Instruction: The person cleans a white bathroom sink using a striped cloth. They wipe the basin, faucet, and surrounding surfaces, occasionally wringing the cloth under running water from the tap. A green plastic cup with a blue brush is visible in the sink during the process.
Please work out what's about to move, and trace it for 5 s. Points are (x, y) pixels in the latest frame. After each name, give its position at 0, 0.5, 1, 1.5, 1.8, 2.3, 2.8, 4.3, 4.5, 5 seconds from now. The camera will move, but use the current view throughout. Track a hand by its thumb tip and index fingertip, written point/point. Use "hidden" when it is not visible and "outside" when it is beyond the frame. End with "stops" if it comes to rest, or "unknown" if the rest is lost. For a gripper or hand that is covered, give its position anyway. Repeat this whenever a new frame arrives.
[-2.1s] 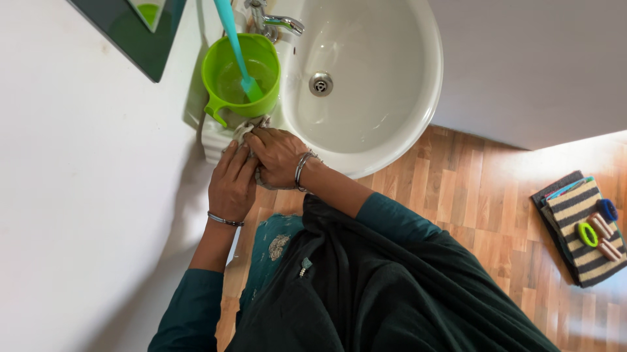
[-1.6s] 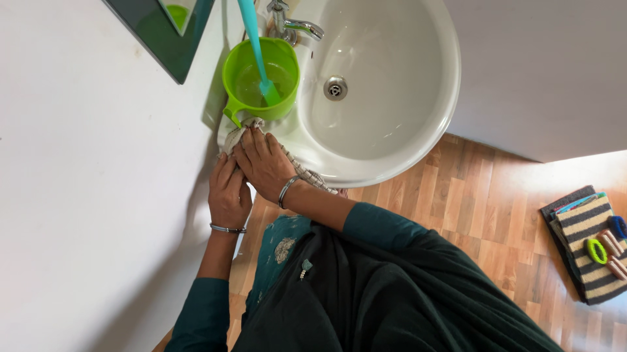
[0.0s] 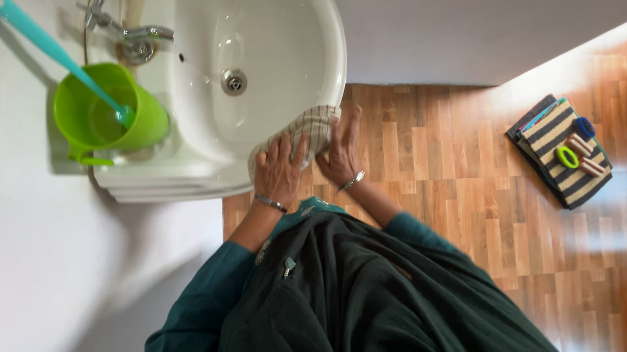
beige striped cloth: (299, 139) (313, 111) (330, 53) outside outside outside outside outside outside outside
left hand: (296, 163)/(304, 135) (312, 145)/(318, 110) (346, 103)/(339, 55) (359, 13)/outside outside outside outside (354, 0)/outside outside outside
right hand: (315, 144)/(336, 121) (332, 102)/(339, 89) (341, 36)/(341, 25) outside outside outside outside outside outside outside

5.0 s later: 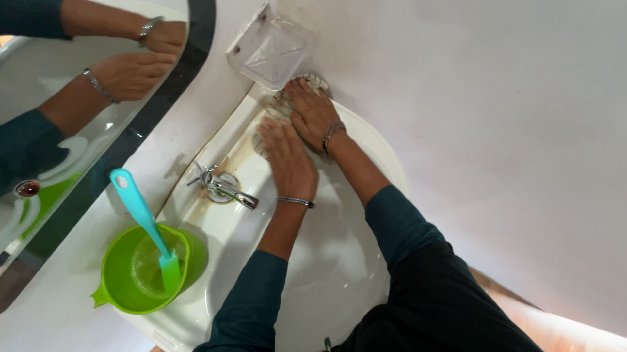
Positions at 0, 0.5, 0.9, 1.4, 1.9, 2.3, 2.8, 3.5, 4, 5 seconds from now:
beige striped cloth: (289, 112) (269, 109) (244, 143) (285, 123) (361, 159) (393, 240) (351, 340) (364, 192) (308, 164) (214, 303)
left hand: (297, 149)/(278, 123) (289, 147)/(267, 127) (282, 192)/(269, 182) (306, 151)/(279, 118) (365, 187)/(365, 158) (374, 273)/(389, 241) outside/(350, 340) (365, 230)/(364, 205) (299, 214)/(302, 187) (218, 347)/(206, 327)
right hand: (291, 114)/(289, 83) (251, 127)/(254, 88) (241, 181)/(215, 171) (283, 116)/(277, 89) (372, 162)/(384, 145) (396, 252)/(417, 231) outside/(370, 331) (367, 212)/(369, 178) (303, 179)/(298, 153) (208, 321)/(198, 284)

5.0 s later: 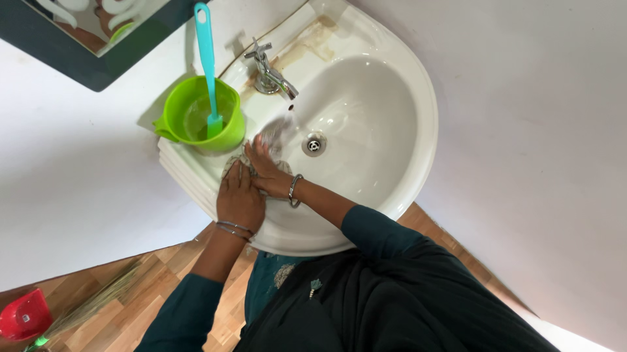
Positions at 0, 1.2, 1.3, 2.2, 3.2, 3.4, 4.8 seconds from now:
beige striped cloth: (260, 159) (356, 142) (330, 162) (340, 128) (343, 230) (308, 236) (195, 166)
left hand: (262, 191)/(251, 176) (360, 201)/(344, 173) (339, 211)/(328, 194) (343, 173)/(324, 141) (314, 259)/(315, 246) (277, 253)/(280, 249) (183, 186)/(185, 159)
right hand: (248, 179)/(246, 142) (333, 174)/(332, 144) (312, 196)/(303, 169) (335, 141)/(339, 110) (330, 258)/(326, 229) (298, 255)/(292, 230) (189, 201)/(186, 174)

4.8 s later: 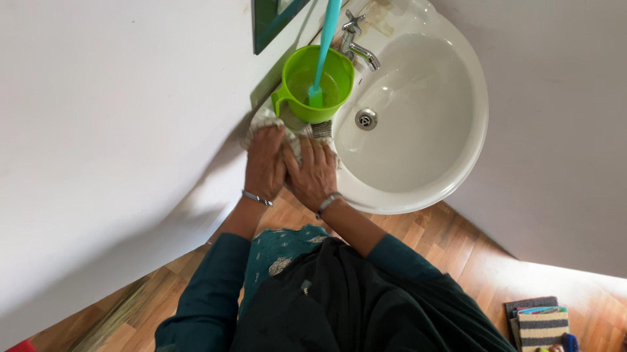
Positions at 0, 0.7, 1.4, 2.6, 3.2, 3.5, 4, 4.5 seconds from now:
beige striped cloth: (291, 135) (283, 133) (362, 189) (424, 194) (488, 138) (497, 157) (522, 109) (505, 38)
left hand: (282, 154)/(282, 128) (269, 146)/(264, 123) (356, 212)/(372, 195) (421, 217)/(450, 203) (490, 174)/(517, 148) (490, 183)/(512, 150) (529, 123)/(538, 85) (531, 32)/outside
right hand: (281, 171)/(285, 142) (275, 158)/(269, 134) (365, 205)/(366, 205) (418, 200)/(440, 201) (483, 160)/(499, 134) (504, 169)/(483, 157) (533, 80)/(517, 78) outside/(487, 13)

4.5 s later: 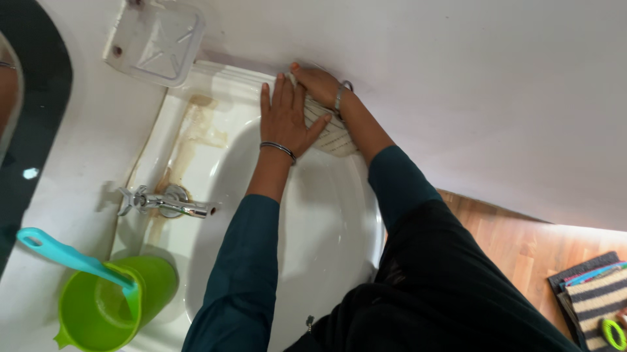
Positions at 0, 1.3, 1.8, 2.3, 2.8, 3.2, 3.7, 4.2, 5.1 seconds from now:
beige striped cloth: (318, 119) (303, 347) outside (318, 231) (267, 162) (235, 204) (250, 312) (286, 199) (314, 247)
left hand: (331, 116)/(299, 80) outside/(300, 350) outside/(286, 337) (345, 240)/(331, 208) (286, 183)/(272, 155) (247, 260)/(237, 233) outside (322, 252)/(307, 223) (335, 297)/(337, 265)
right hand: (292, 63)/(294, 88) outside/(302, 333) outside/(297, 347) (333, 240)/(327, 210) (287, 174)/(266, 144) (233, 230)/(235, 190) (263, 334)/(245, 322) (297, 227)/(281, 197) (325, 263)/(336, 259)

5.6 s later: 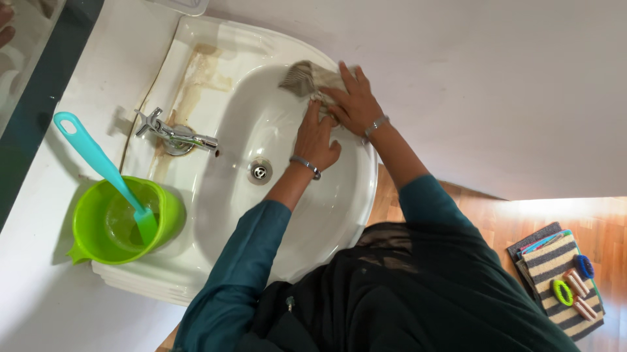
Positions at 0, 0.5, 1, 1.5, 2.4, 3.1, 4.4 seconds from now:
beige striped cloth: (313, 86) (352, 125) (296, 35) (238, 12) (221, 49) (285, 53) (318, 283)
left hand: (338, 142)/(335, 119) (358, 150)/(361, 121) (295, 53)/(292, 27) (217, 29)/(202, 9) (239, 84)/(213, 56) (298, 90)/(295, 59) (319, 313)/(315, 303)
right hand: (330, 108)/(323, 87) (365, 151)/(374, 126) (303, 41)/(299, 21) (214, 23)/outside (226, 86)/(211, 55) (302, 66)/(300, 43) (324, 316)/(334, 282)

